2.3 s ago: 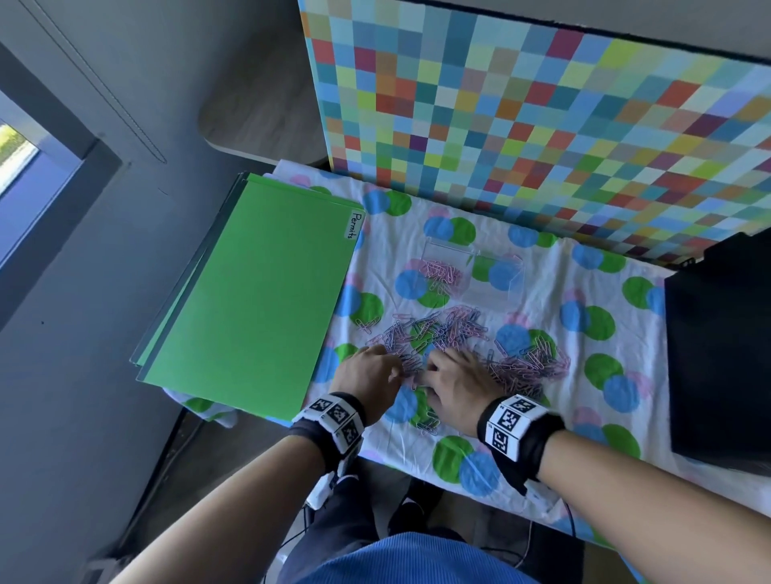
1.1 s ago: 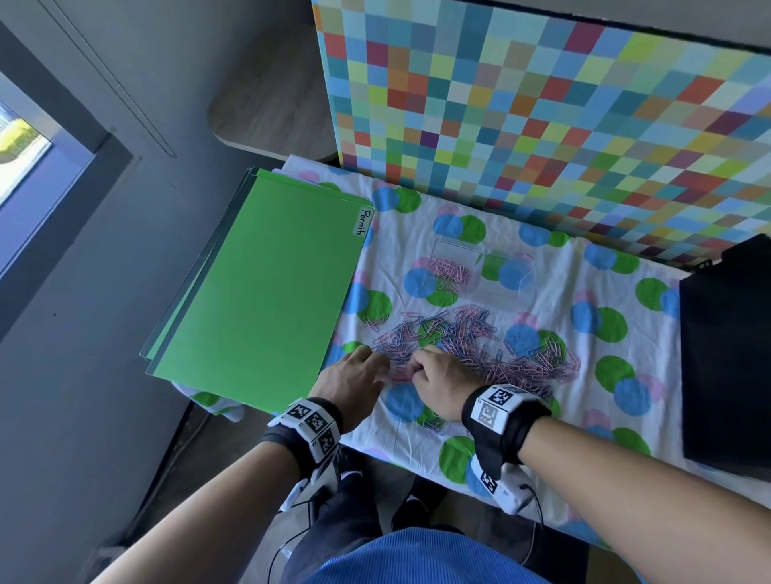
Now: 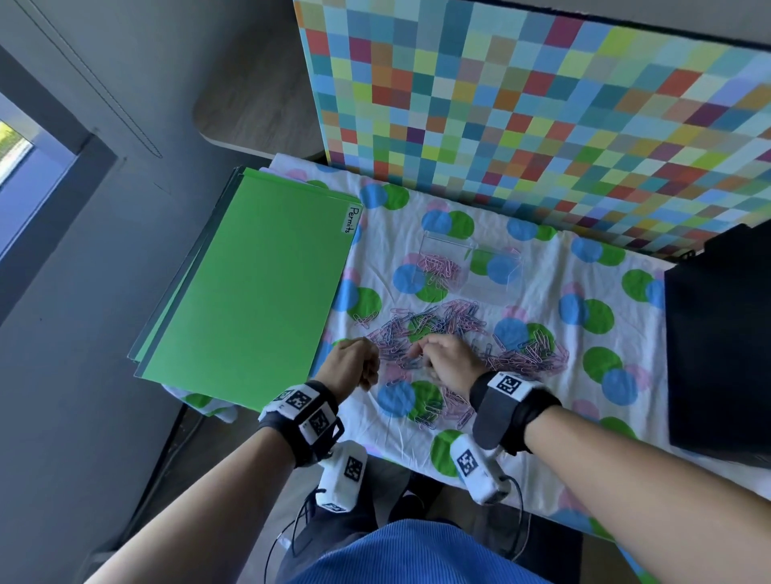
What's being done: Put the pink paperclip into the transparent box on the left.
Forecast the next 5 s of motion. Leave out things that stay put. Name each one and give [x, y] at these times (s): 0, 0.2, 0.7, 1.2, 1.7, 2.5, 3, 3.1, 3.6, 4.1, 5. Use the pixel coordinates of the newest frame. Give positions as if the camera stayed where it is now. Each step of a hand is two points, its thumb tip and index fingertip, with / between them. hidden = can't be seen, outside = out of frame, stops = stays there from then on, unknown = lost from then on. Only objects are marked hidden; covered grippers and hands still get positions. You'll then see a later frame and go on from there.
bunch of pink paperclips: hidden hidden hidden hidden hidden hidden [410, 317] [413, 319] [405, 334] [445, 266] hidden
left hand: [366, 354]/[377, 367] [382, 356]/[387, 370] [384, 361]/[381, 363] [354, 340]/[364, 343] [349, 319]/[348, 324] [371, 326]/[363, 332] [402, 326]/[406, 329] [404, 329]/[411, 329] [403, 319]/[416, 321] [425, 248]/[437, 245] [375, 344]/[392, 342]
right hand: [426, 350]/[413, 358] [426, 347]/[422, 356] [400, 381]/[401, 377] [389, 365]/[394, 368] [404, 337]/[387, 321] [442, 343]/[437, 343] [415, 318]/[418, 322] [416, 317]/[419, 320] [423, 313]/[411, 319] [488, 303]/[474, 306] [433, 367]/[421, 354]

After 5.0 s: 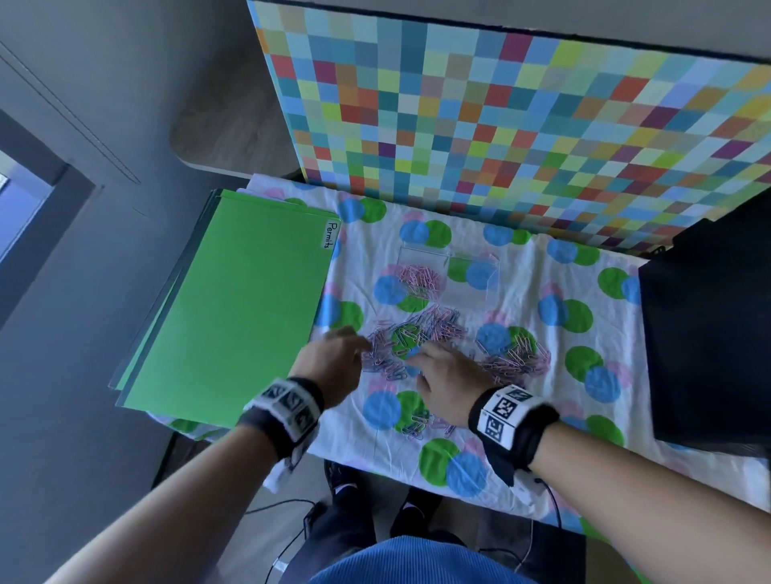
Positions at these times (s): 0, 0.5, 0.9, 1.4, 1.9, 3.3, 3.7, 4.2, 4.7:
left hand: [358, 358]/[375, 354] [348, 415]/[366, 379] [344, 432]/[367, 393] [353, 415]/[372, 397] [366, 367]/[367, 366] [371, 386]/[375, 381] [370, 376]/[373, 376] [361, 359]/[374, 346] [326, 340]/[329, 347]
right hand: [416, 377]/[404, 365] [410, 388]/[401, 385] [405, 377]/[401, 376] [411, 372]/[405, 371] [402, 375]/[396, 371] [407, 371]/[408, 372] [405, 374]/[407, 371] [416, 349]/[403, 357] [400, 360]/[400, 360]

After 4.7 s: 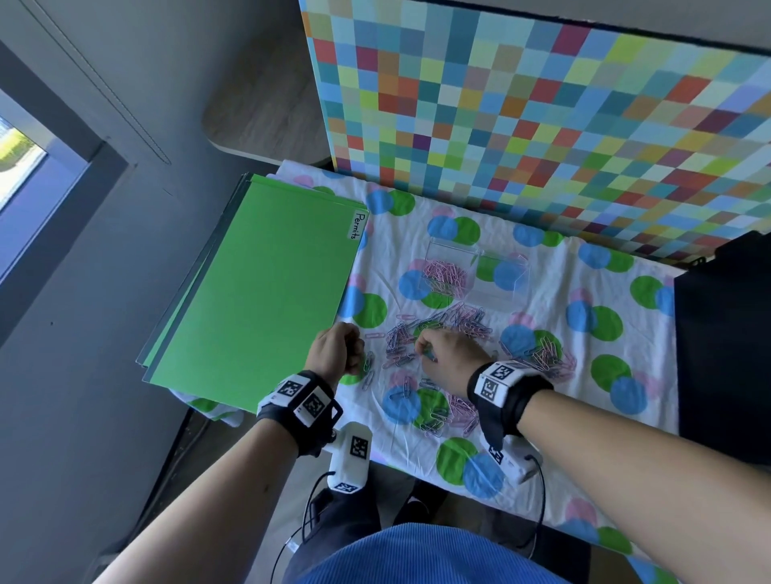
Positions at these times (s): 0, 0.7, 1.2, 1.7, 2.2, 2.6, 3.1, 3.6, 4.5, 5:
left hand: [350, 331]/[354, 339] [359, 318]/[374, 318] [373, 326]/[376, 326] [367, 339]/[373, 339] [389, 355]/[390, 355] [385, 345]/[384, 349] [374, 340]/[386, 337] [382, 350]/[394, 357] [389, 358]/[389, 358] [411, 315]/[429, 310]
right hand: [423, 356]/[423, 356] [446, 339]/[436, 339] [441, 339]/[444, 348] [439, 356]/[444, 363] [433, 358]/[436, 359] [430, 357]/[435, 353] [435, 353]/[435, 358] [442, 358]/[431, 355] [448, 329]/[438, 338] [420, 309]/[405, 300]

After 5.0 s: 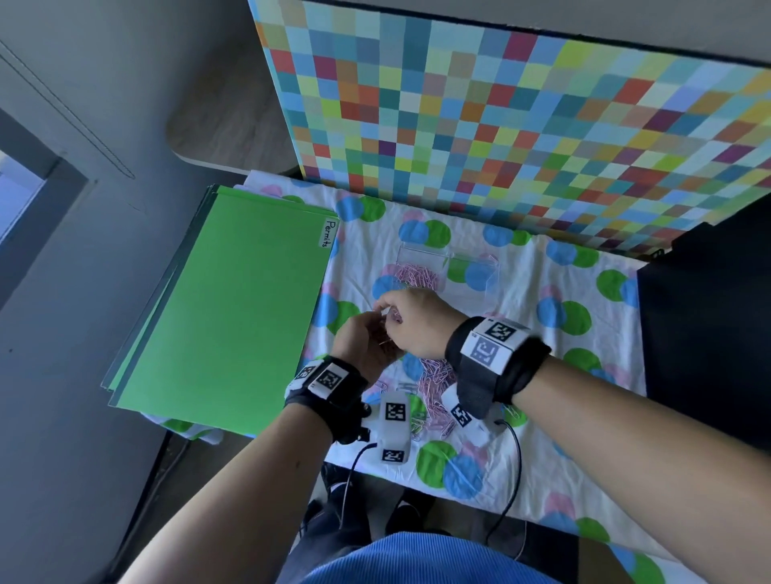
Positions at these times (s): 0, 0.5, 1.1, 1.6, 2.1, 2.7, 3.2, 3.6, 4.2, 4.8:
bunch of pink paperclips: [385, 328] [428, 281] hidden hidden hidden hidden hidden hidden hidden hidden
left hand: [383, 321]/[400, 316] [405, 241]/[418, 246] [379, 326]/[398, 318] [356, 412]/[383, 382] [363, 382]/[374, 364] [372, 339]/[367, 334] [349, 340]/[347, 336] [327, 332]/[342, 330] [352, 341]/[349, 339] [337, 329]/[344, 320]
right hand: [390, 315]/[376, 307] [474, 275]/[459, 270] [437, 350]/[423, 335] [410, 382]/[391, 350] [390, 356]/[383, 345] [403, 343]/[401, 341] [402, 350]/[397, 350] [398, 340]/[392, 339] [381, 350]/[385, 349] [377, 355]/[373, 352]

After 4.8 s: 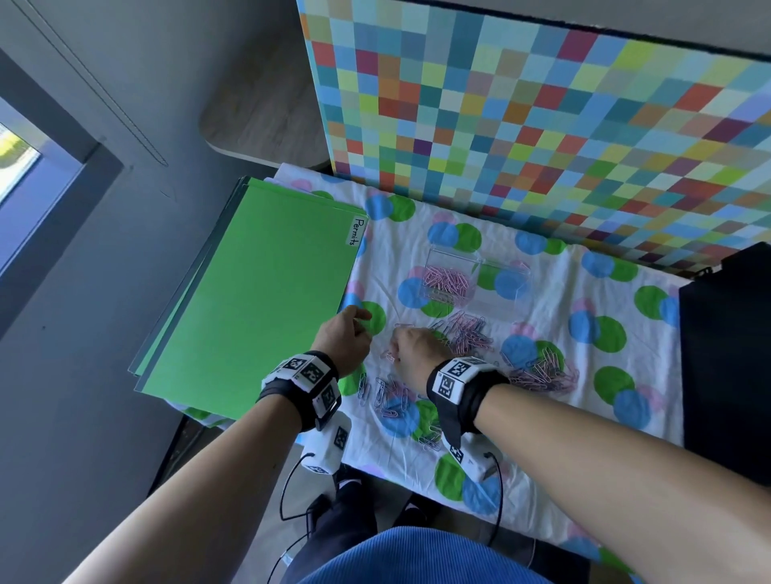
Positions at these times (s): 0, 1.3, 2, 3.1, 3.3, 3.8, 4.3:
left hand: [362, 330]/[369, 321] [382, 336]/[395, 349] [400, 356]/[398, 353] [443, 261]/[453, 265] [444, 244]/[451, 254] [447, 302]/[456, 305] [392, 411]/[388, 410]
right hand: [401, 359]/[397, 355] [425, 364]/[406, 363] [426, 376]/[433, 382] [473, 278]/[464, 267] [514, 284]/[507, 274] [450, 373]/[442, 375] [470, 437]/[466, 437]

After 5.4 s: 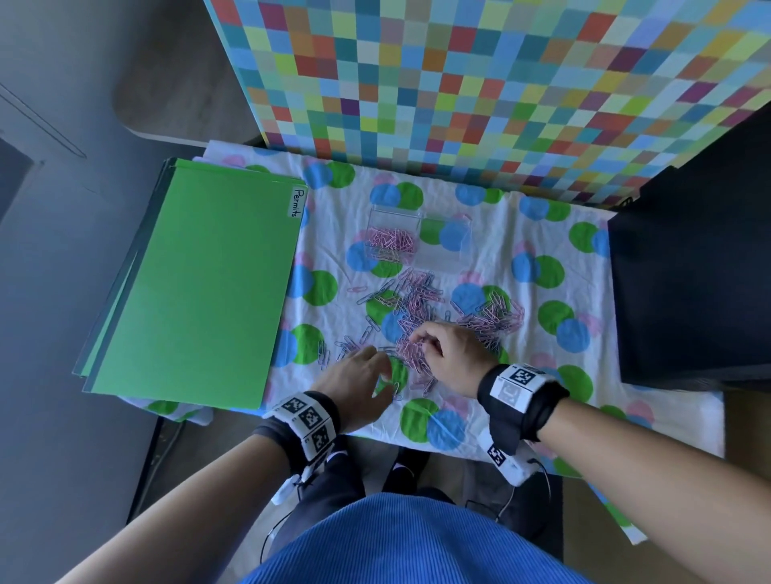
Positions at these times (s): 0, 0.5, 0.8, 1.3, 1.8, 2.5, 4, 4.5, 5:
left hand: [392, 381]/[388, 378] [373, 363]/[376, 360] [407, 389]/[401, 381] [390, 362]/[390, 362] [371, 335]/[381, 335] [397, 330]/[391, 338] [381, 335]/[385, 341] [394, 354]/[393, 355] [364, 306]/[401, 325]
right hand: [428, 344]/[415, 343] [428, 368]/[429, 370] [419, 391]/[431, 390] [417, 375]/[418, 376] [411, 346]/[414, 352] [439, 387]/[448, 390] [423, 356]/[426, 365] [435, 348]/[431, 348] [405, 339]/[396, 338]

